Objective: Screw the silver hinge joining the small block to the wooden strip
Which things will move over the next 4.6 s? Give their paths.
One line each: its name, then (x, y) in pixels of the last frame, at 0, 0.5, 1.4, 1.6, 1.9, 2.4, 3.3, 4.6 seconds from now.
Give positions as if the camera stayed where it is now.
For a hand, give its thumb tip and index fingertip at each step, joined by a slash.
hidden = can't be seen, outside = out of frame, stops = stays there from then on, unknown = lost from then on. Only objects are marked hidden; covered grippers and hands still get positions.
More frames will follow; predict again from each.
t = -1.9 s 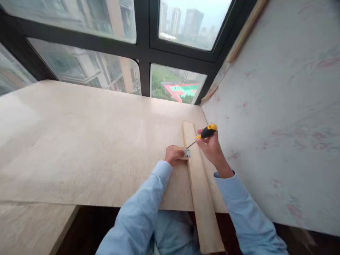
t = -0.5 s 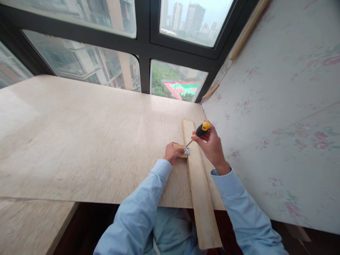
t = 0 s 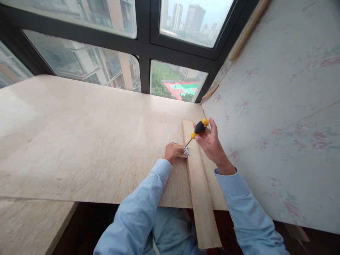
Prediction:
yellow and black screwdriver: (198, 130) (199, 130) (200, 131) (201, 131) (198, 131) (200, 131) (201, 132) (207, 134)
right hand: (195, 136)/(209, 117) (190, 133)/(199, 122) (187, 134)/(201, 129) (191, 135)/(199, 125) (190, 134)/(197, 127) (193, 135)/(199, 125) (191, 134)/(199, 127) (198, 136)/(209, 122)

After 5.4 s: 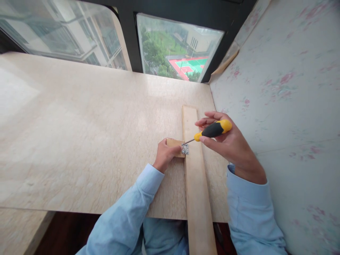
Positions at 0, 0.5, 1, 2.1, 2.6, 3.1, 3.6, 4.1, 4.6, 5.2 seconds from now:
yellow and black screwdriver: (209, 132) (217, 126) (217, 131) (214, 132) (216, 137) (216, 138) (219, 140) (217, 139) (216, 138) (210, 147)
right hand: (199, 137)/(205, 115) (206, 135)/(213, 117) (209, 141)/(214, 123) (207, 142)/(210, 112) (204, 143)/(211, 124) (216, 144)/(214, 116) (219, 148)/(219, 112) (210, 145)/(214, 117) (208, 142)/(214, 126) (208, 155)/(202, 132)

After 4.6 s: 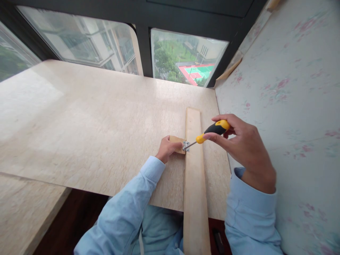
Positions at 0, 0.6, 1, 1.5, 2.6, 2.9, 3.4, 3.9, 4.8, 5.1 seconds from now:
yellow and black screwdriver: (210, 132) (204, 138) (209, 134) (208, 132) (204, 131) (206, 131) (207, 132) (206, 135) (203, 134) (204, 132)
right hand: (203, 135)/(210, 123) (201, 145)/(198, 126) (200, 137)/(207, 113) (197, 131)/(207, 123) (200, 136)/(200, 116) (205, 130)/(204, 114) (202, 129)/(206, 112) (206, 137)/(204, 111) (197, 135)/(204, 128) (196, 128)/(206, 124)

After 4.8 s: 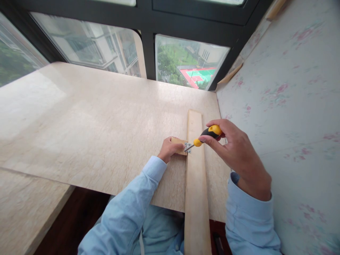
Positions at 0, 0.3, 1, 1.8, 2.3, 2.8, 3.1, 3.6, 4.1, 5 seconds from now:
yellow and black screwdriver: (206, 135) (206, 133) (203, 131) (204, 136) (230, 134) (216, 147) (215, 147) (214, 146) (215, 146) (217, 146)
left hand: (184, 147)/(180, 141) (185, 146)/(180, 141) (184, 146)/(180, 142) (185, 146)/(180, 142) (185, 146)/(179, 141) (182, 146)/(176, 141) (181, 144)/(172, 138) (179, 154)/(172, 136) (176, 155)/(174, 138) (178, 155)/(175, 138)
right hand: (200, 136)/(206, 129) (198, 129)/(208, 126) (196, 133)/(201, 115) (198, 136)/(201, 112) (238, 119)/(249, 98) (209, 131)/(208, 125) (209, 136)/(210, 128) (212, 138)/(211, 132) (208, 141)/(215, 131) (190, 171)/(200, 153)

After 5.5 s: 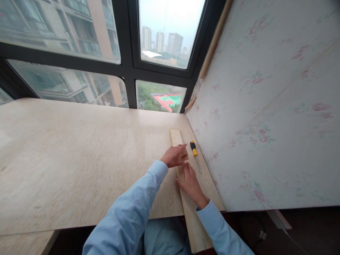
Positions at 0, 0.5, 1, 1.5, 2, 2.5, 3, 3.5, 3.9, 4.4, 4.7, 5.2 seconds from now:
long wooden strip: (188, 183) (189, 183) (188, 183) (188, 184) (188, 184) (188, 184) (188, 184) (188, 184) (188, 184) (189, 182) (191, 175) (192, 170)
small wooden block with silver hinge: (183, 153) (183, 155) (171, 156) (168, 159) (175, 155) (182, 158) (183, 157) (174, 156) (168, 161) (169, 160) (173, 154) (175, 151)
left hand: (183, 162)/(186, 144) (184, 164)/(182, 144) (173, 163)/(166, 145) (170, 165)/(164, 151) (179, 155)/(173, 146) (175, 161)/(174, 150) (176, 167)/(173, 159) (167, 165)/(161, 157) (160, 163)/(157, 157) (164, 164)/(161, 156) (171, 161)/(168, 152) (172, 160)/(171, 151)
right hand: (178, 178)/(183, 163) (179, 179)/(184, 162) (179, 179)/(187, 161) (179, 179)/(187, 162) (178, 179)/(186, 163) (178, 178)/(190, 161) (185, 171)/(191, 158) (179, 170)/(182, 154) (183, 173)/(189, 159) (180, 181)/(189, 163) (182, 173)/(193, 156) (183, 168)/(192, 154)

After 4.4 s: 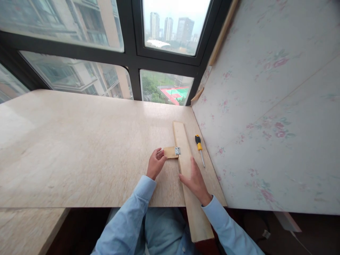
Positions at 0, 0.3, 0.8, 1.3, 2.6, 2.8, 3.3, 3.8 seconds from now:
long wooden strip: (190, 176) (193, 168) (194, 164) stops
small wooden block with silver hinge: (171, 152) (175, 147) stops
left hand: (166, 156)/(163, 149) (173, 153)/(170, 145) (174, 153)/(173, 143) (135, 157)/(137, 154) (123, 166)/(124, 168) stops
right hand: (181, 174)/(191, 156) (184, 166)/(196, 150) (185, 161)/(195, 147) (155, 177)/(155, 174) (144, 172)/(151, 182) (145, 172)/(151, 182) (144, 173)/(152, 183) (176, 159)/(178, 155)

